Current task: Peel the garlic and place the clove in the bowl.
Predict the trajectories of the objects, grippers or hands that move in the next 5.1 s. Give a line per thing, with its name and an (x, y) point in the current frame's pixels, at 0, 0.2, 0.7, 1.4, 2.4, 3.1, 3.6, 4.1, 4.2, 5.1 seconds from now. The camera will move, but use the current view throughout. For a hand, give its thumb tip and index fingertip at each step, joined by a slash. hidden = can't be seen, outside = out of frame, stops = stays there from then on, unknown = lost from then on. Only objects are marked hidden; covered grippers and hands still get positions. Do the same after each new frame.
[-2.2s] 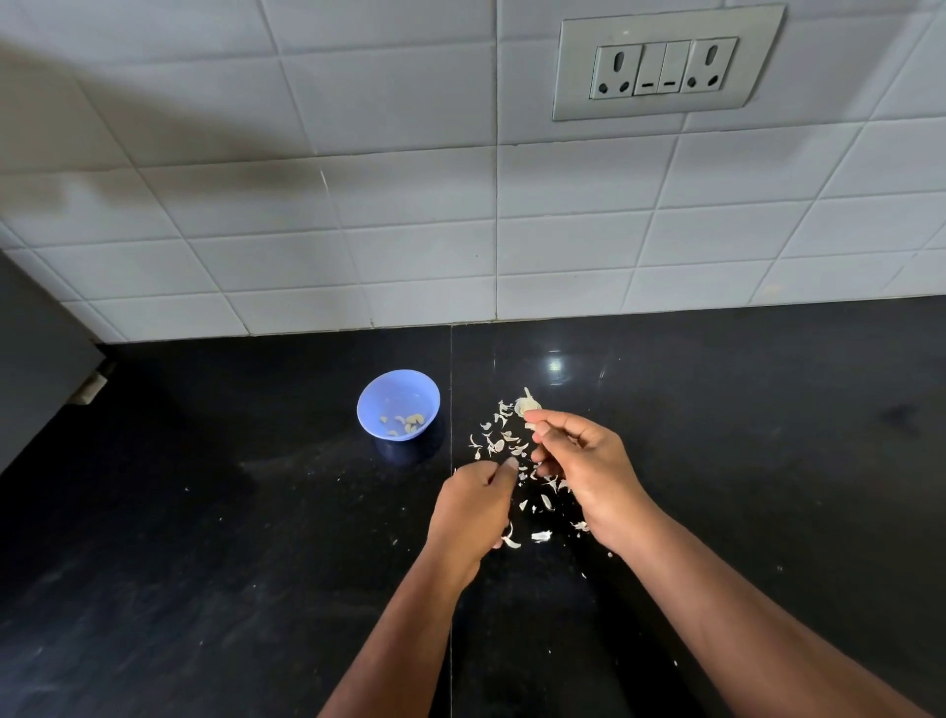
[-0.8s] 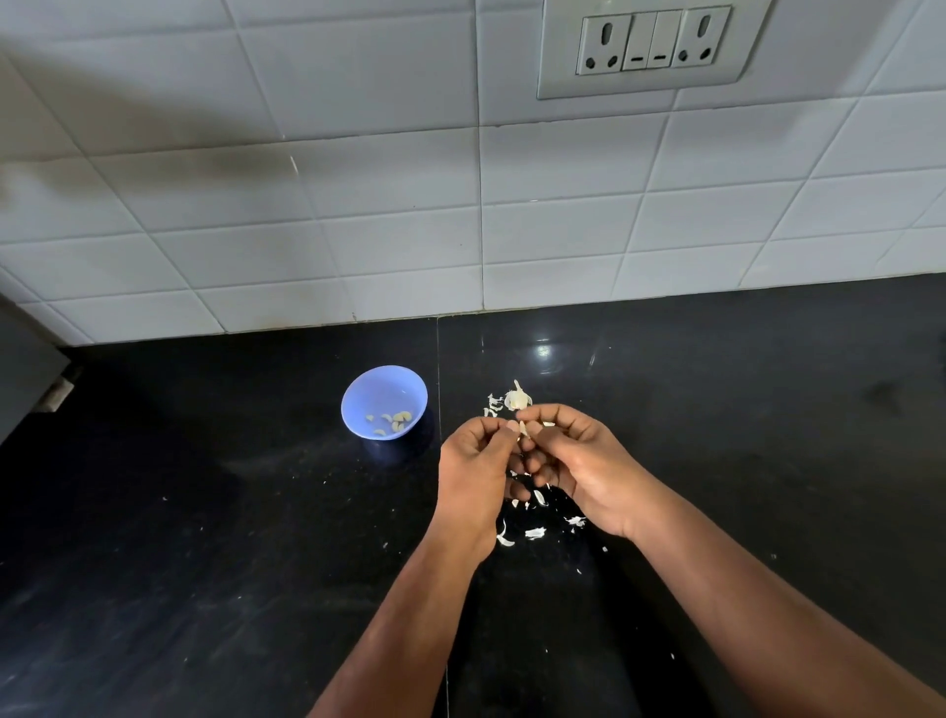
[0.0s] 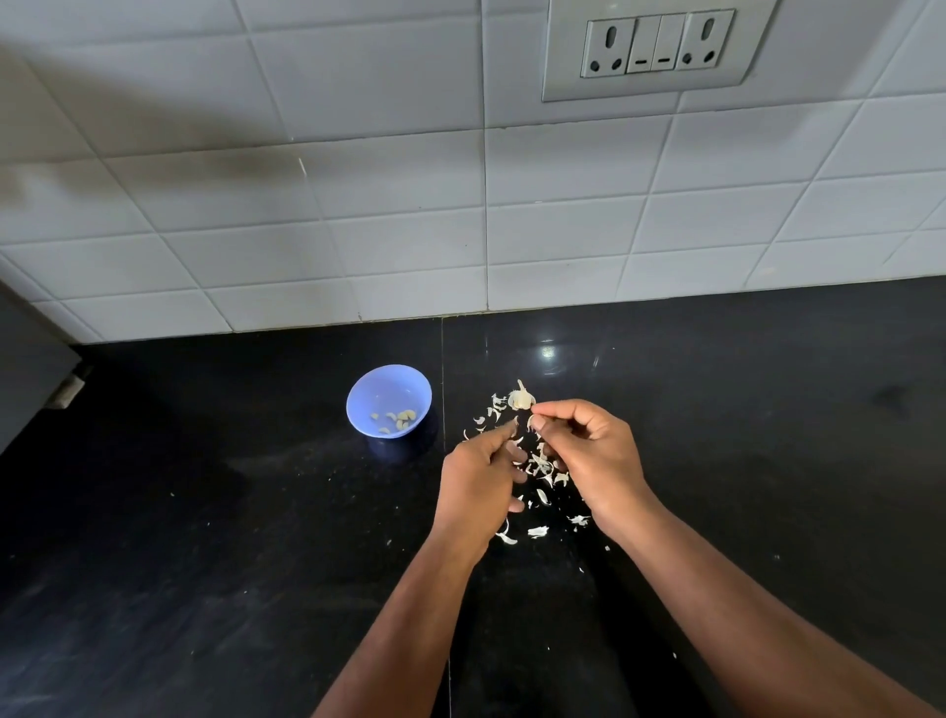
left hand: (508, 445)/(524, 426) (528, 431)/(528, 433) (519, 437)/(524, 444) (516, 438)/(518, 441) (539, 436)/(523, 426) (521, 429)/(536, 434) (524, 427)/(514, 422) (524, 427)/(534, 427) (524, 430)/(534, 431) (496, 427)/(506, 432)
right hand: (538, 420)/(535, 410) (536, 427)/(533, 417) (535, 425)/(526, 427) (533, 420)/(522, 430) (545, 432)/(542, 421) (545, 423)/(535, 420) (545, 421)/(535, 414) (547, 422)/(537, 418) (546, 424)/(537, 419) (541, 424)/(528, 418)

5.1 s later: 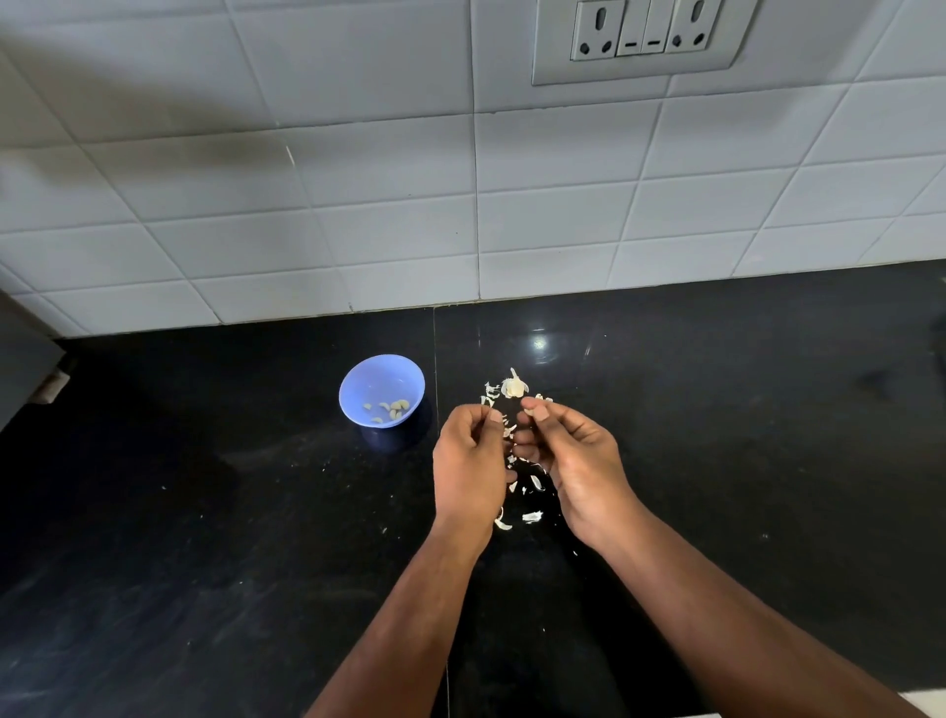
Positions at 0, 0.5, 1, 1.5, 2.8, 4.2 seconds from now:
small garlic clove: (531, 406) (538, 399) (533, 410) (512, 408) (505, 402) (398, 382)
left hand: (490, 414)/(500, 418) (512, 421)/(517, 423) (531, 414)/(535, 416) (514, 414)/(507, 411) (497, 404)/(511, 409) (380, 430)/(402, 444)
right hand: (535, 410)/(521, 404) (545, 399)/(533, 402) (534, 407)/(523, 425) (543, 418)/(541, 427) (540, 411)/(527, 411) (403, 383)/(391, 385)

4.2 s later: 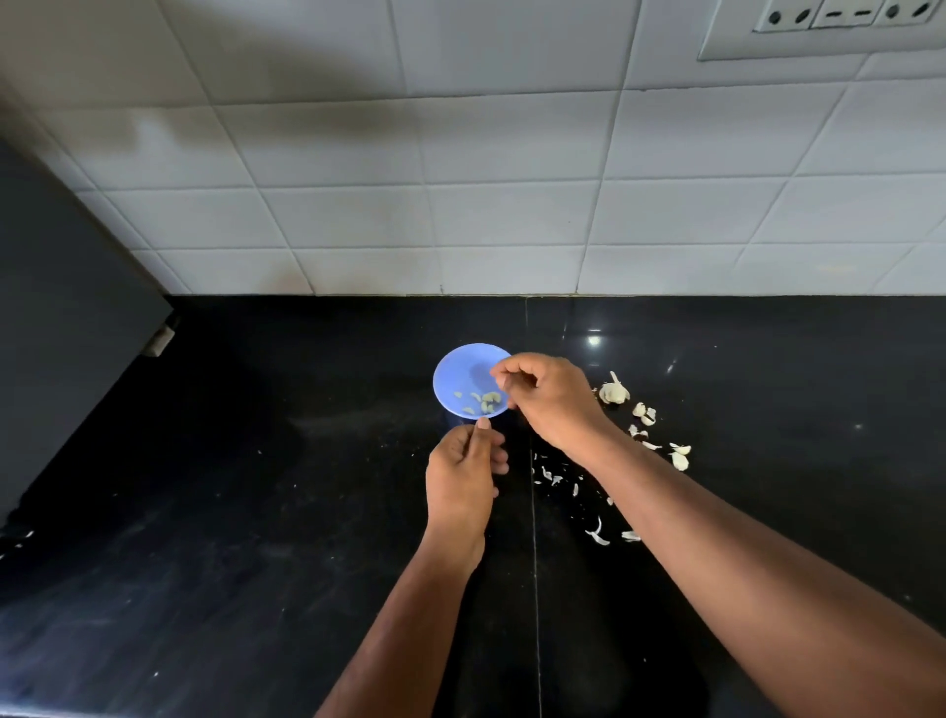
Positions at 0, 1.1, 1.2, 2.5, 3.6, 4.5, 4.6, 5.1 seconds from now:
small garlic clove: hidden hidden hidden (616, 434) (578, 418) (615, 412) (615, 413) (616, 425)
left hand: (482, 424)/(503, 442) (578, 427)/(571, 406) (586, 430)/(576, 407) (599, 426)/(601, 422) (558, 418)/(564, 429) (614, 424)/(618, 420) (614, 426)/(619, 424) (606, 428)/(624, 439)
right hand: (507, 378)/(495, 379) (653, 431)/(644, 424) (656, 440)/(652, 426) (626, 442)/(627, 435) (587, 422)/(579, 419) (629, 414)/(618, 401) (629, 419)/(619, 402) (627, 427)/(612, 421)

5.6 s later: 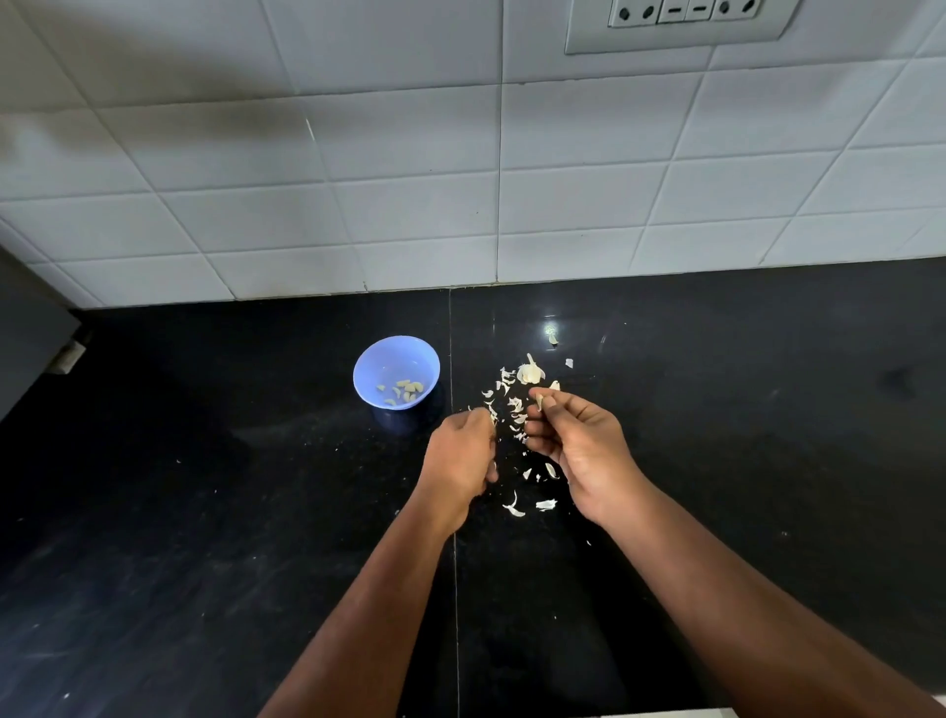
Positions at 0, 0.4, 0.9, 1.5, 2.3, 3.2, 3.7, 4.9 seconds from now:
small garlic clove: (540, 400) (516, 410) (522, 406) (521, 396) (510, 408) (510, 392) (521, 400) (522, 405)
left hand: (485, 428)/(492, 444) (520, 409)/(517, 413) (511, 404)/(523, 414) (509, 400)/(514, 399) (484, 415)/(495, 437) (506, 400)/(517, 406) (511, 405)/(522, 408) (500, 427)/(515, 411)
right hand: (543, 402)/(528, 395) (528, 412)/(514, 410) (527, 409)/(511, 406) (531, 404)/(516, 392) (519, 407)/(507, 402) (521, 395)/(514, 388) (528, 395)/(511, 405) (527, 417)/(518, 398)

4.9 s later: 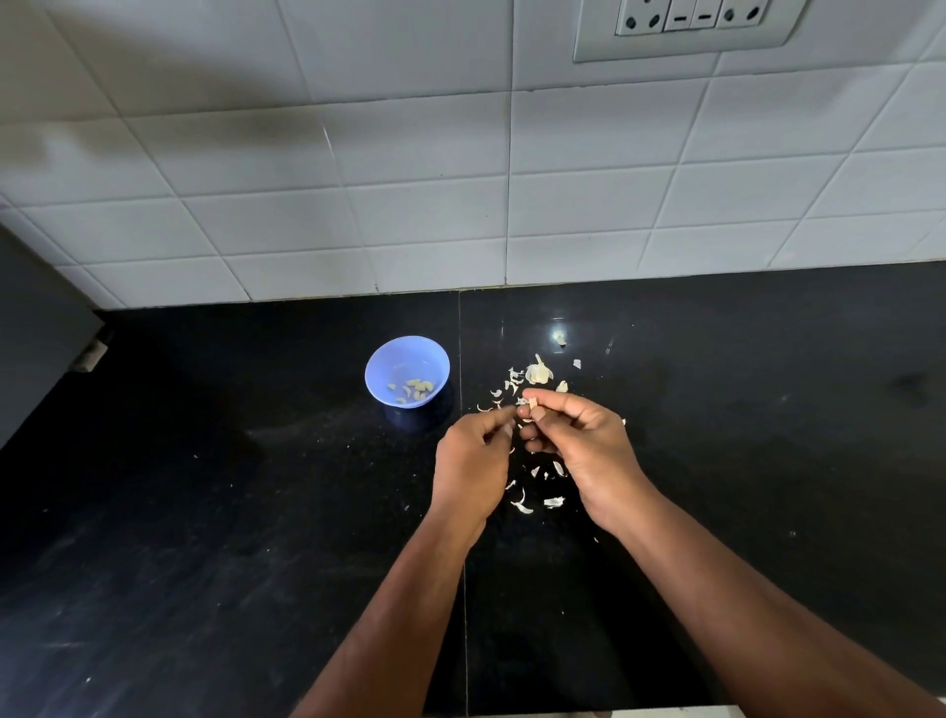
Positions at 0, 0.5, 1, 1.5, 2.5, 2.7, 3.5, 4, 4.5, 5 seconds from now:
small garlic clove: (531, 403) (523, 409) (523, 406) (533, 393) (524, 400) (522, 402) (508, 430) (501, 426) (520, 401) (524, 400)
left hand: (509, 424)/(524, 409) (518, 402)/(521, 402) (518, 402)/(521, 405) (491, 411)/(503, 421) (523, 399)/(524, 400) (521, 407)/(526, 406) (461, 426)/(473, 430) (491, 419)/(498, 428) (520, 409)/(524, 410) (510, 413)/(522, 417)
right hand: (535, 414)/(526, 396) (527, 416)/(521, 401) (530, 416)/(523, 401) (540, 401)/(532, 389) (532, 406)/(524, 389) (533, 410)/(523, 395) (516, 434)/(511, 433) (507, 426)/(502, 427) (525, 407)/(520, 400) (534, 407)/(523, 393)

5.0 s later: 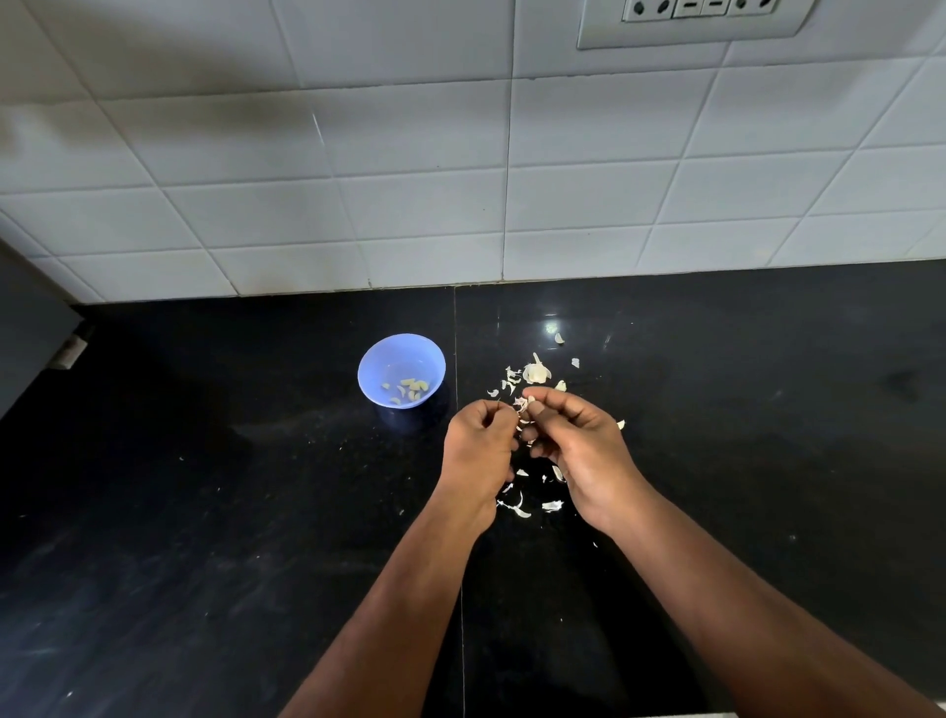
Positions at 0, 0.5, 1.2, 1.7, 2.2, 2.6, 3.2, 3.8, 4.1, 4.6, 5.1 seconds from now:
left hand: (508, 416)/(521, 420) (503, 436)/(518, 427) (518, 417)/(523, 423) (518, 415)/(523, 419) (503, 409)/(512, 415) (510, 421)/(519, 426) (517, 411)/(520, 414) (516, 414)/(529, 414) (520, 416)/(528, 412) (520, 408)/(524, 395) (517, 412)/(514, 409)
right hand: (533, 410)/(522, 396) (541, 417)/(530, 410) (538, 423)/(528, 428) (542, 414)/(534, 424) (529, 414)/(518, 401) (528, 417)/(519, 416) (530, 416)/(524, 410) (528, 415)/(529, 407) (526, 413)/(521, 414) stops

